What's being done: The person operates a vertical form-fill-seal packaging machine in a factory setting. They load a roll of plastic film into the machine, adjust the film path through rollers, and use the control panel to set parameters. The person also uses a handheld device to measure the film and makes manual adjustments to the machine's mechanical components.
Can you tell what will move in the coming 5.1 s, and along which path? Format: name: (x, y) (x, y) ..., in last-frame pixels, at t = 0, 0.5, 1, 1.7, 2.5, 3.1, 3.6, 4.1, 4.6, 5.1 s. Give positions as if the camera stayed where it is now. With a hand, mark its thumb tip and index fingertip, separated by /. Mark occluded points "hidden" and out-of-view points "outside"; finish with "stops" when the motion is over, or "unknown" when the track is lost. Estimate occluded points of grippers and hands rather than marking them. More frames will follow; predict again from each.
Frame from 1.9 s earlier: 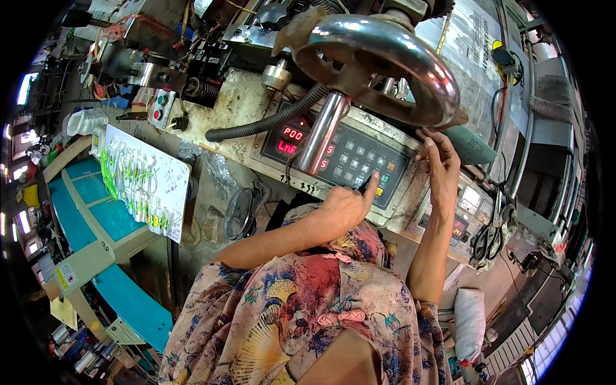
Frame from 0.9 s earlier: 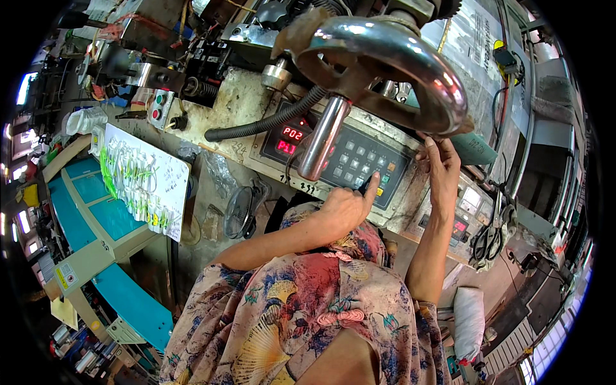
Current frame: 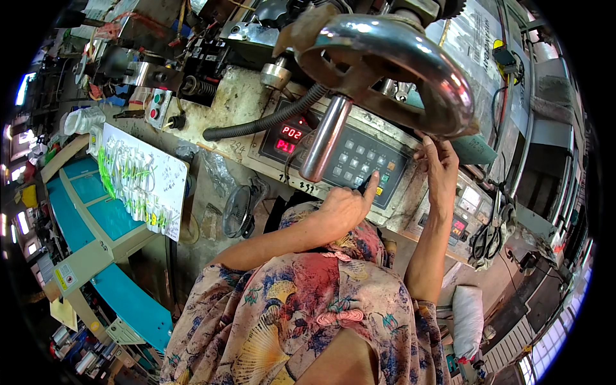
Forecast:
left hand: (352, 208)/(371, 173) (346, 207)/(367, 172) (332, 218)/(342, 167) (367, 208)/(371, 160) (358, 233)/(362, 190) (356, 225)/(362, 188) (365, 226)/(374, 186) (372, 223)/(383, 181) (359, 221)/(375, 184) (352, 212)/(374, 181)
right hand: (427, 138)/(422, 130) (427, 138)/(421, 130) (424, 136)/(418, 129) (422, 136)/(417, 129) (429, 139)/(422, 132) (461, 145)/(478, 132) (459, 144)/(478, 131) (458, 144)/(478, 131) (457, 145)/(480, 134) (462, 150)/(491, 145)

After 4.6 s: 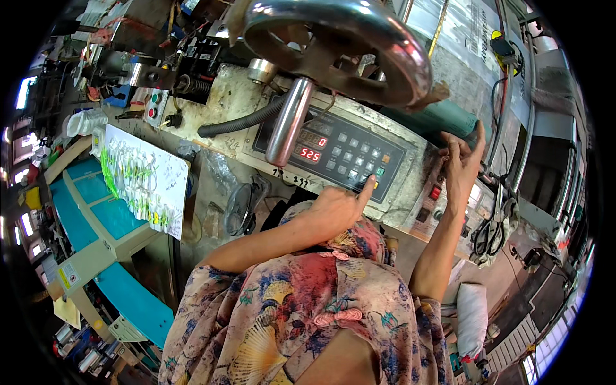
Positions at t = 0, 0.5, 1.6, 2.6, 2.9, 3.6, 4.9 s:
left hand: (355, 216)/(370, 178) (348, 207)/(369, 175) (341, 206)/(373, 178) (343, 202)/(371, 171) (344, 199)/(370, 170) (348, 205)/(364, 170) (348, 203)/(362, 166)
right hand: (454, 136)/(478, 124) (460, 140)/(489, 136) (436, 148)/(448, 139) (432, 151)/(435, 132) (431, 152)/(434, 133) (428, 151)/(431, 129) (425, 150)/(429, 128)

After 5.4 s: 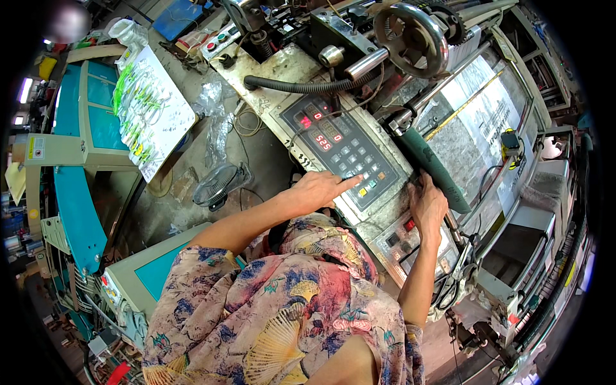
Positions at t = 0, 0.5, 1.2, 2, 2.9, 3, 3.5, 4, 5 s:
left hand: (332, 205)/(361, 176) (332, 204)/(361, 176) (332, 205)/(362, 176) (328, 206)/(359, 183) (328, 197)/(364, 194) (328, 198)/(364, 194) (324, 205)/(352, 192) (316, 193)/(341, 177) (315, 190)/(337, 166)

